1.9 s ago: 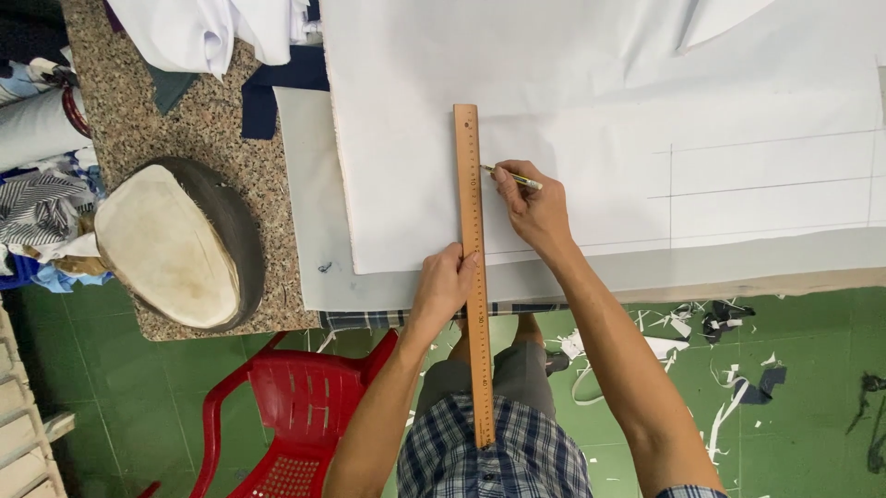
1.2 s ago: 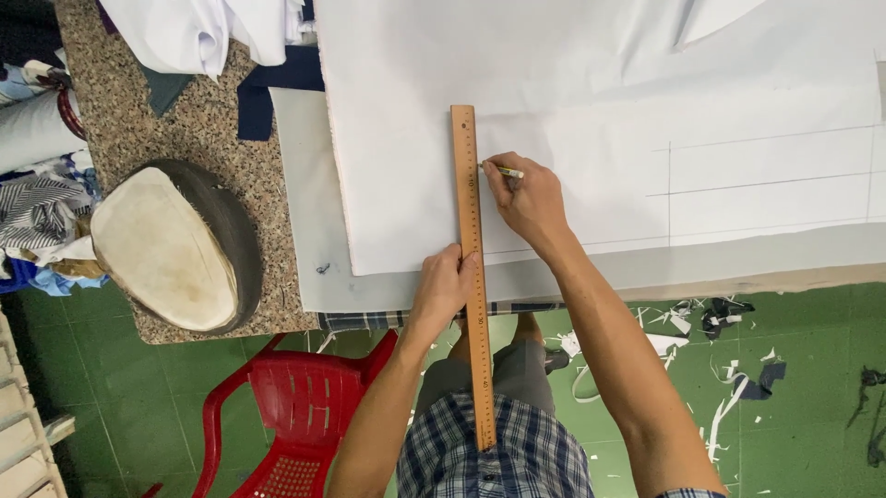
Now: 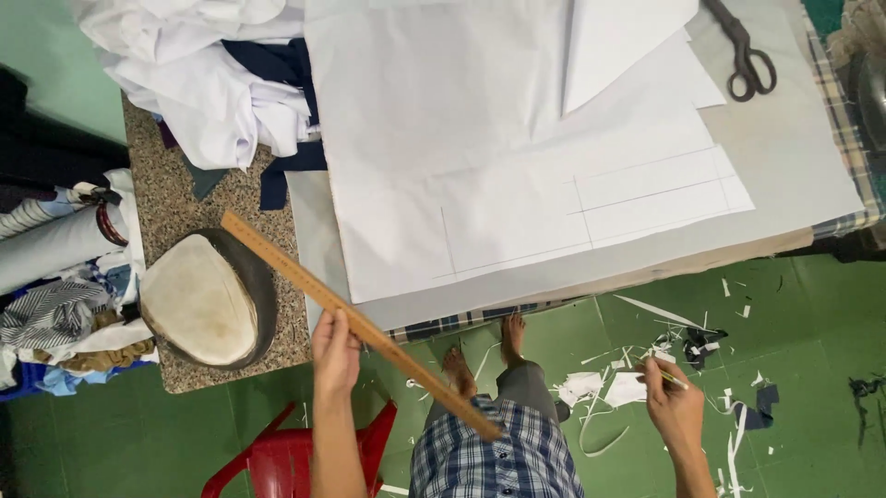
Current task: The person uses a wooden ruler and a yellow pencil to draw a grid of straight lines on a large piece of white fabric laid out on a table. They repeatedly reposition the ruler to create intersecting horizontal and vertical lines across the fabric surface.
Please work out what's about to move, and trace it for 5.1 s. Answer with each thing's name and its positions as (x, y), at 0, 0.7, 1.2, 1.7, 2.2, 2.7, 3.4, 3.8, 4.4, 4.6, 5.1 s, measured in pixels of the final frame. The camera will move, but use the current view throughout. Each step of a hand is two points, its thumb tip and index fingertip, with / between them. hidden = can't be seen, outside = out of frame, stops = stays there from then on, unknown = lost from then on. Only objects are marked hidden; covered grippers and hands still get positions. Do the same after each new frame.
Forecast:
wooden ruler: (360, 325) (420, 362) (504, 336) (479, 316) (433, 211) (434, 203) (439, 205) (433, 189) (441, 321) (461, 348) (459, 381)
yellow pencil: (664, 375) (680, 204) (660, 178) (669, 181) (673, 211) (634, 301) (607, 296) (647, 258) (626, 174) (576, 187) (491, 221)
left hand: (342, 311)/(354, 309) (400, 360)/(399, 346) (514, 335)/(486, 327) (522, 326)/(509, 313) (424, 220)/(425, 215) (418, 214)/(428, 200) (417, 215)/(431, 196) (405, 221)/(407, 206) (457, 331)/(449, 319) (461, 336)/(443, 326) (465, 351)/(448, 339)
right hand: (648, 364)/(642, 363) (668, 205)/(662, 203) (649, 184)/(643, 183) (657, 185)/(650, 182) (660, 204)/(655, 203) (625, 290)/(621, 285) (598, 290)/(597, 287) (638, 252)/(634, 250) (614, 174)/(610, 180) (564, 192)/(560, 193) (480, 228)/(479, 233)

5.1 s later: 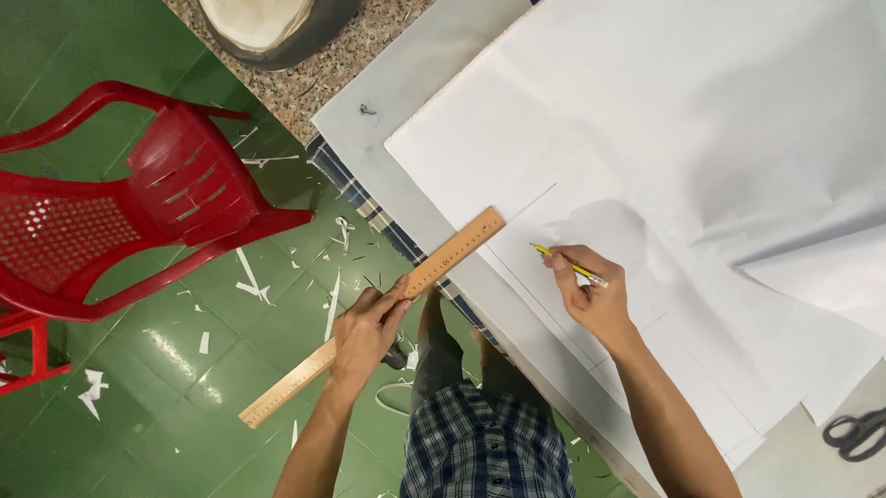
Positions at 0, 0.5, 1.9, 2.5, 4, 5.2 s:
wooden ruler: (371, 317) (379, 315) (378, 314) (486, 426) (571, 303) (578, 303)
yellow pencil: (570, 266) (550, 233) (615, 255) (716, 380) (689, 366) (672, 364)
left hand: (405, 304)/(407, 280) (413, 302)/(413, 279) (413, 298)/(415, 276) (518, 413)/(515, 389) (555, 282)/(549, 287) (562, 284)/(557, 291)
right hand: (555, 257)/(548, 257) (533, 226)/(528, 223) (598, 241)/(591, 244) (705, 371)/(688, 371) (673, 362)/(668, 362) (658, 357)/(653, 355)

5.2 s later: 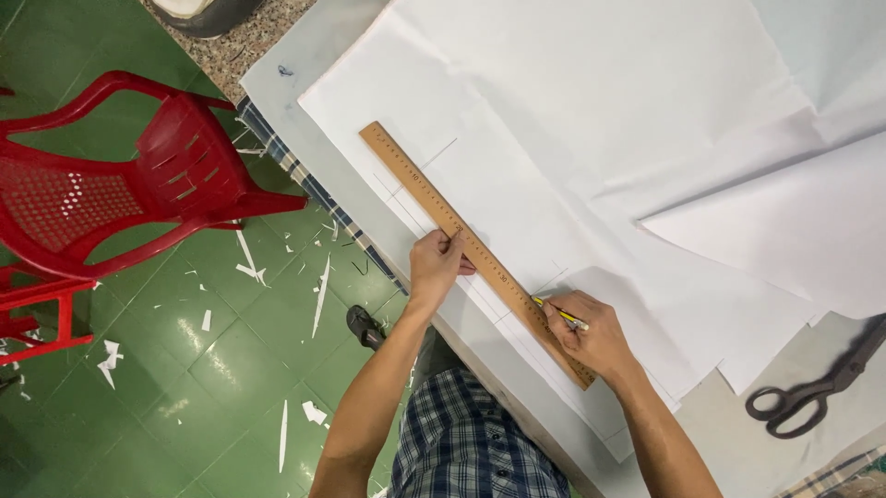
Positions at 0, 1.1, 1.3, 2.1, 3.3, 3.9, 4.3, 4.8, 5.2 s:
wooden ruler: (479, 256) (472, 250) (473, 252) (305, 176) (324, 234) (324, 243) (295, 159) (507, 231) (505, 225)
yellow pencil: (561, 314) (420, 137) (456, 185) (644, 300) (481, 144) (484, 158) (668, 288) (666, 346) (584, 342)
left hand: (460, 235)/(462, 245) (461, 230)/(465, 245) (462, 231)/(464, 245) (298, 196)/(296, 161) (354, 228)/(353, 206) (355, 232)/(355, 210) (302, 169)/(304, 166) (499, 197)/(489, 208) (487, 207)/(452, 145)
right hand: (548, 307)/(544, 305) (422, 154)/(424, 160) (432, 183)/(434, 188) (624, 290)/(617, 289) (463, 138)/(460, 138) (468, 151)/(465, 152) (657, 274)/(652, 265) (659, 332)/(656, 320) (578, 336)/(574, 321)

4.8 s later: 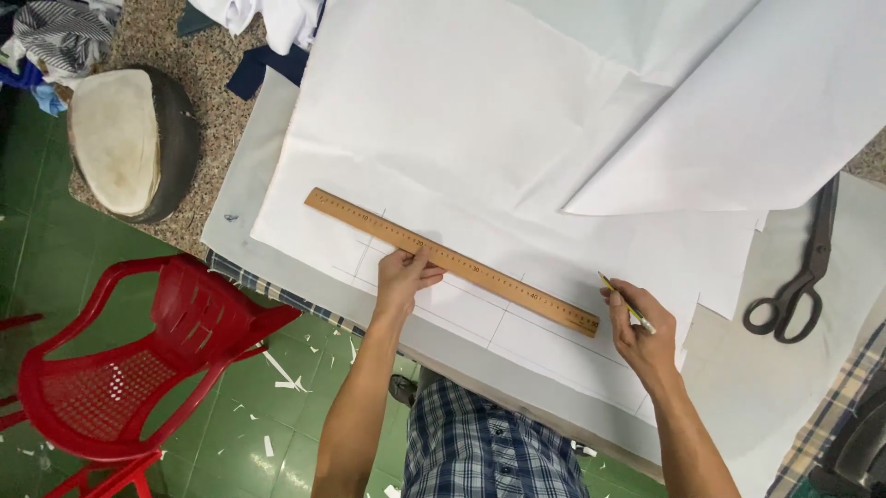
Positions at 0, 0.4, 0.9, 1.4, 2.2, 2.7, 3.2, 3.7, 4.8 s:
wooden ruler: (451, 263) (448, 259) (449, 257) (449, 258) (445, 256) (445, 256) (448, 253) (425, 247) (358, 386)
yellow pencil: (627, 303) (564, 328) (568, 326) (568, 327) (568, 327) (589, 322) (539, 265) (373, 193) (639, 353)
left hand: (429, 240)/(429, 250) (428, 250)/(373, 216) (432, 251)/(376, 216) (432, 251)/(376, 218) (435, 253)/(375, 219) (436, 253)/(376, 220) (436, 248)/(379, 218) (434, 250)/(377, 216) (345, 375)/(344, 372)
right hand: (615, 293)/(609, 283) (558, 325)/(547, 314) (563, 321)/(551, 313) (563, 324)/(553, 314) (562, 323)/(552, 313) (575, 315)/(570, 300) (525, 271)/(535, 275) (356, 200)/(366, 204) (641, 354)/(629, 337)

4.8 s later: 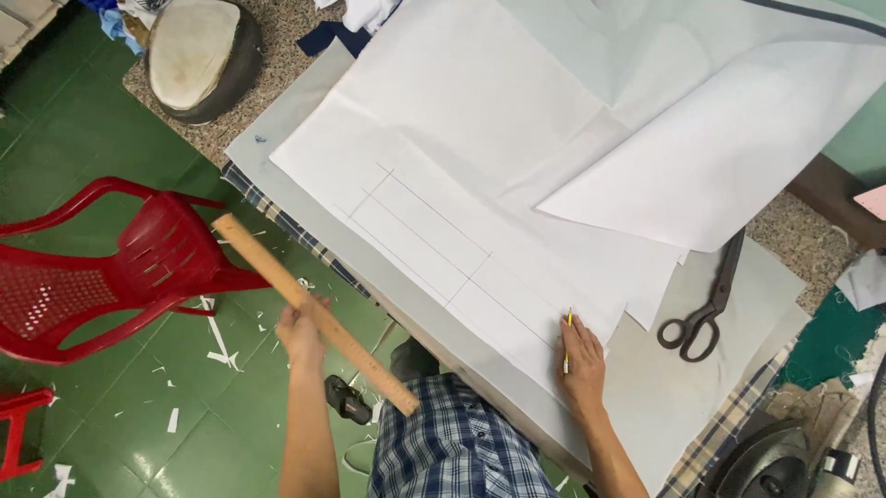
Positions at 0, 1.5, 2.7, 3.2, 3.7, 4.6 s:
wooden ruler: (316, 313) (372, 261) (372, 259) (373, 255) (410, 316) (415, 319)
yellow pencil: (568, 340) (511, 271) (507, 272) (504, 271) stops
left hand: (308, 298)/(308, 297) (379, 251)/(381, 256) (379, 252)/(381, 255) (374, 259)/(378, 243) (406, 327)/(413, 304) (417, 330)/(419, 304)
right hand: (569, 344)/(562, 323) (500, 260)/(499, 264) (496, 260)/(496, 265) (492, 260)/(493, 264) stops

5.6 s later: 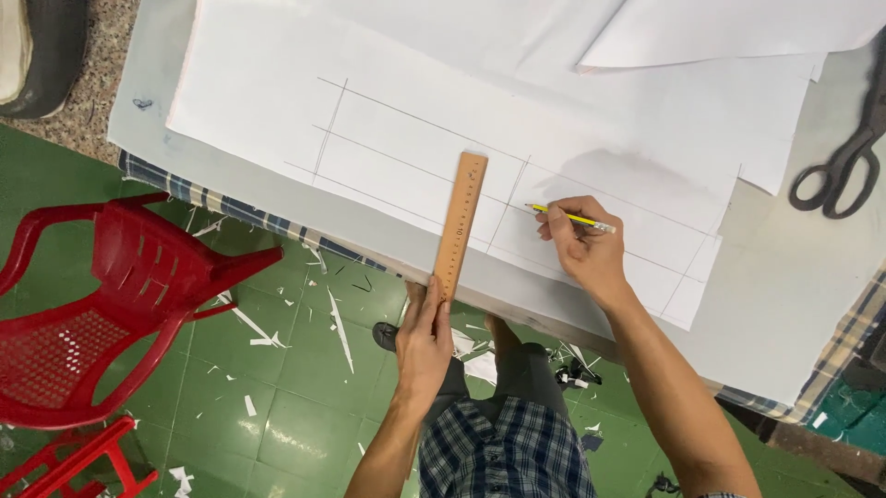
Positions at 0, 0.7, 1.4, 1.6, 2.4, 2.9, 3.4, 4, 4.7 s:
wooden ruler: (440, 295) (437, 300) (450, 315) (450, 314) (449, 316) (452, 315) (449, 314) (444, 318) (516, 333)
yellow pencil: (572, 219) (548, 213) (537, 217) (537, 217) (527, 229) (561, 299) (769, 258) (755, 257) (754, 251)
left hand: (446, 301)/(437, 269) (448, 306)/(433, 275) (460, 331)/(446, 300) (458, 330)/(445, 301) (464, 318)/(450, 287) (461, 327)/(451, 299) (456, 330)/(444, 301) (455, 332)/(442, 303) (527, 345)/(518, 312)
right hand: (550, 209)/(548, 213) (527, 209)/(527, 209) (524, 213)/(518, 217) (523, 214)/(518, 218) (516, 228)/(513, 223) (537, 295)/(531, 295) (757, 244)/(747, 251) (740, 243)/(731, 247) (735, 242)/(727, 250)

